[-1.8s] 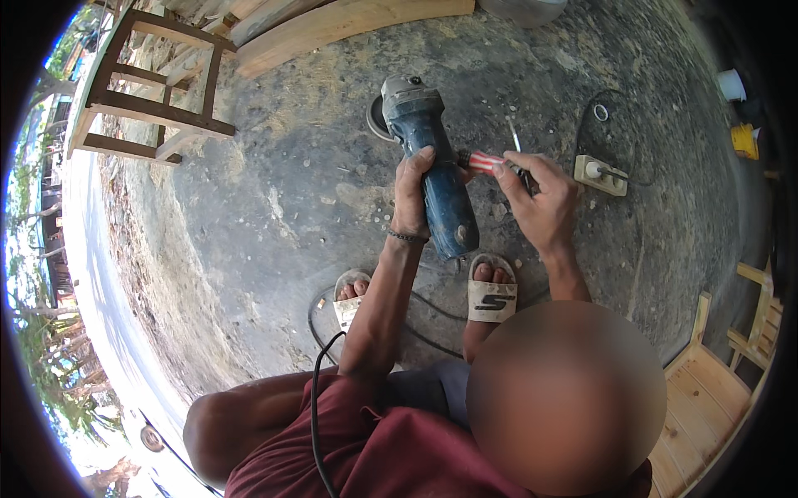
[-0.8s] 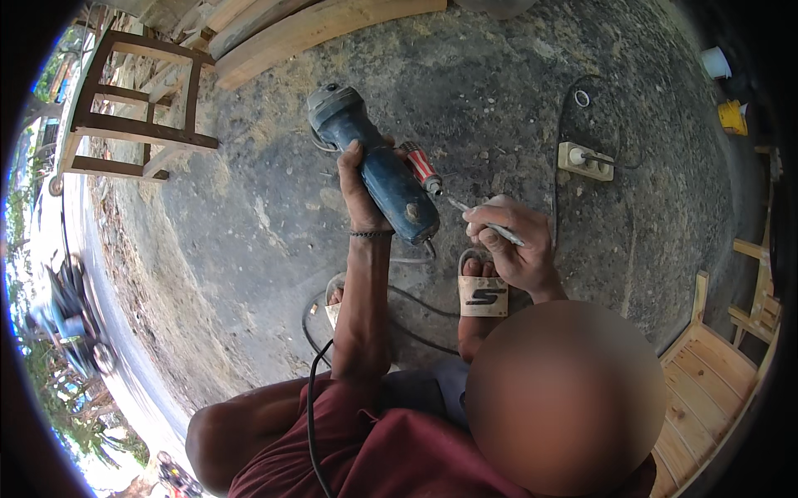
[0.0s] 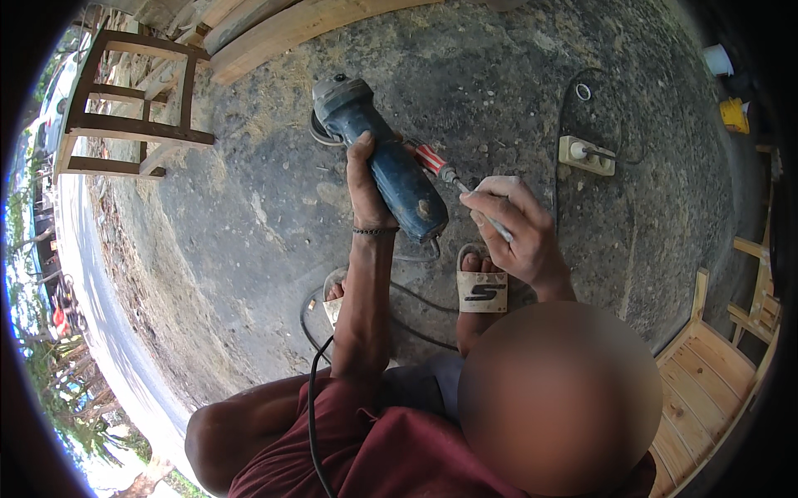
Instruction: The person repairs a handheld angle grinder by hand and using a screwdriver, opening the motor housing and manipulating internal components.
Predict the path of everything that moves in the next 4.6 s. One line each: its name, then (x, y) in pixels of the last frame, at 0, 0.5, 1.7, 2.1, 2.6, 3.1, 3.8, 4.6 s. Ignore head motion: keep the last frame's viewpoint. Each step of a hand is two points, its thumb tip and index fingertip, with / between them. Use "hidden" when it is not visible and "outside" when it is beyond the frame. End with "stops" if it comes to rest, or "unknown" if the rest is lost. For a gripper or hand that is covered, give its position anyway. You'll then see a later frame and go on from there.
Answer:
blue angle grinder: (382, 158) (398, 161) (346, 163) (355, 159) (363, 159) (368, 161) (366, 161) (374, 160)
red and white striped screwdriver handle: (431, 159) (442, 164) (478, 177) stops
metal screwdriver shaft: (484, 209) (489, 199) (504, 165) (505, 169) (521, 159) (523, 162) (519, 164) (507, 170)
left hand: (361, 134)/(394, 131) (381, 136)/(412, 141) (329, 136)/(355, 131) (336, 128)/(366, 132) (346, 125)/(374, 133) (351, 129)/(378, 137) (350, 130)/(376, 135) (357, 125)/(381, 132)
right hand: (472, 215)/(466, 197) (465, 195)/(470, 180) (490, 167)/(492, 165) (489, 171)/(496, 166) (501, 162)/(510, 160) (512, 163)/(518, 159) (509, 166)/(517, 165) (494, 171)/(503, 168)

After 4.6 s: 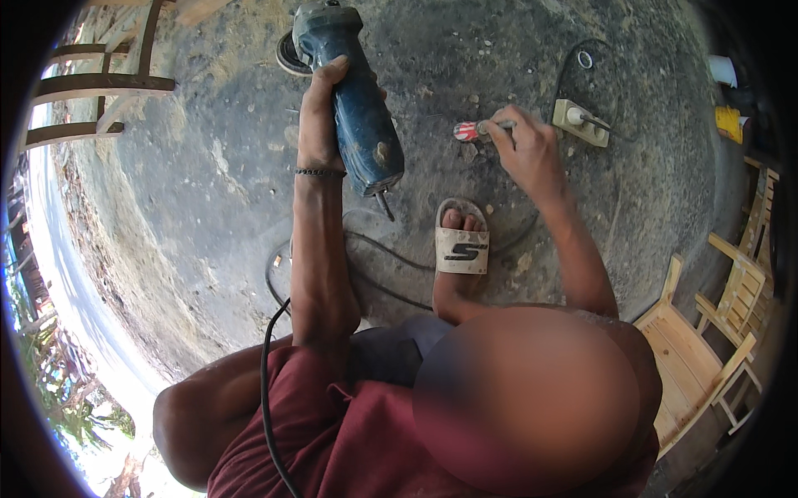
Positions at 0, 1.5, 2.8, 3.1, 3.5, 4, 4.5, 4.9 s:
blue angle grinder: (353, 100) (373, 102) (392, 83) stops
red and white striped screwdriver handle: (468, 131) (475, 131) (494, 124) (499, 153) (500, 169) (507, 187) (496, 187) (512, 180)
metal screwdriver shaft: (500, 124) (510, 116) (549, 77) (596, 131) (605, 152) (625, 180) (587, 182) (604, 178)
left hand: (336, 59)/(363, 69) (396, 99)/(358, 100) (519, 137)/(504, 110) (522, 171)/(518, 137) (524, 189)/(521, 165) (524, 209)/(532, 199) (507, 213)/(505, 209) (516, 179)/(514, 190)
right hand: (487, 124)/(498, 122) (491, 118)/(495, 117) (541, 100)/(517, 85) (601, 125)/(592, 102) (601, 152)/(599, 136) (609, 190)/(614, 167) (557, 181)/(564, 167) (614, 177)/(580, 158)

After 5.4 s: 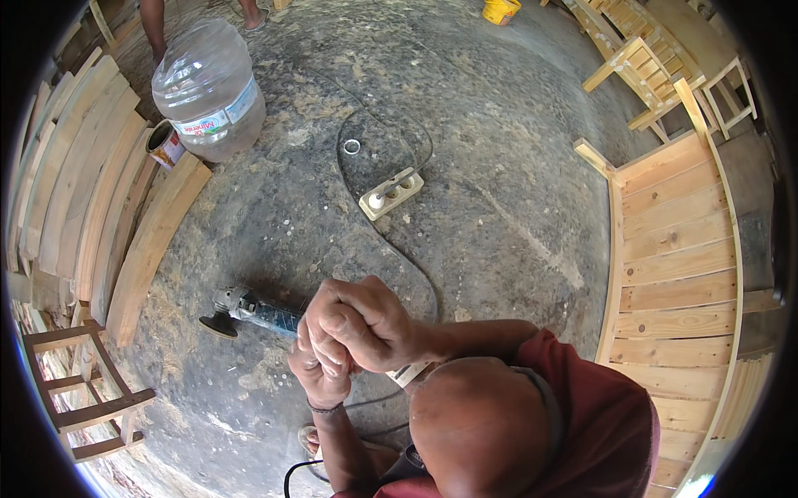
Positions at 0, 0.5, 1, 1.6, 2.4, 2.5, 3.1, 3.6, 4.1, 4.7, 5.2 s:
blue angle grinder: (262, 312) (262, 312) (262, 312) (267, 308) (222, 332) (214, 344) (217, 367) (219, 364) stops
red and white striped screwdriver handle: (317, 334) (314, 330) (305, 294) (346, 305) (339, 315) (336, 323) (346, 374) (346, 366) (345, 360) (336, 355) (345, 353)
metal screwdriver shaft: (305, 301) (297, 289) (282, 248) (313, 267) (293, 300) (287, 312) (298, 374) (295, 366) (295, 361) stops
left hand: (336, 360)/(335, 346) (291, 322)/(322, 341) (285, 294)/(319, 294) (293, 301)/(249, 323) (218, 336)/(219, 314) (202, 347)/(209, 324) (190, 378)/(194, 345) (191, 374)/(197, 343) (193, 369)/(199, 343) (195, 366)/(204, 343) (196, 364)/(207, 344)
right hand: (314, 313)/(314, 333) (291, 266)/(283, 292) (303, 291)/(290, 278) (326, 297)/(322, 287) (338, 324)/(317, 294) (336, 332)/(315, 304) (353, 380)/(322, 366) (349, 373)/(320, 359) (348, 362)/(321, 350) (343, 353)/(320, 353) (338, 357)/(326, 352)

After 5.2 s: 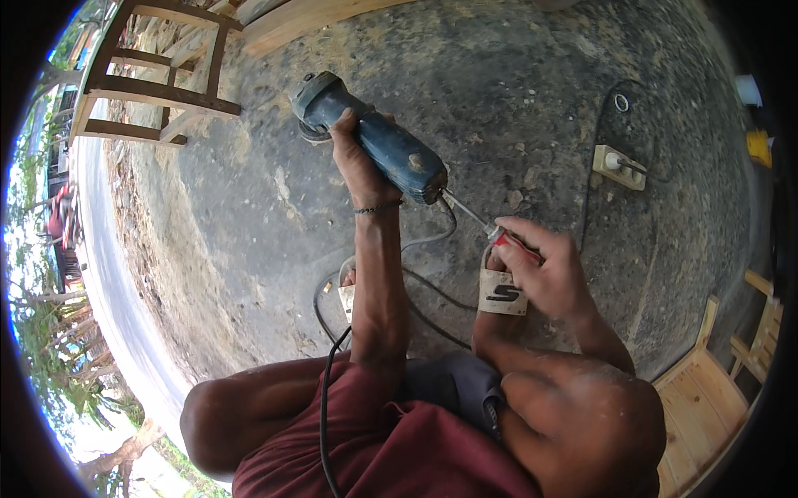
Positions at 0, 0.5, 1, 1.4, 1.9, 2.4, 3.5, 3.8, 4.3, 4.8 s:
red and white striped screwdriver handle: (515, 248) (505, 252) (515, 250) (517, 252) (509, 259) (518, 251) (497, 271) (506, 252) (510, 266) (507, 276)
metal screwdriver shaft: (465, 209) (458, 214) (461, 210) (471, 214) (474, 220) (495, 221) (457, 222) (474, 218) (469, 225) (468, 226)
left hand: (344, 114)/(370, 109) (332, 119)/(364, 113) (330, 121)/(363, 117) (341, 120)/(375, 117) (361, 122)/(378, 121) (375, 118)/(386, 118) (353, 120)/(378, 116) (354, 119)/(383, 116) stops
right hand: (506, 245)/(496, 228) (511, 258)/(508, 237) (511, 254)/(519, 239) (518, 244)/(521, 232) (516, 248)/(514, 256) (513, 255)/(516, 237) (498, 260)/(490, 253) (496, 258)/(504, 239) (501, 272)/(497, 248) (507, 257)/(489, 256)

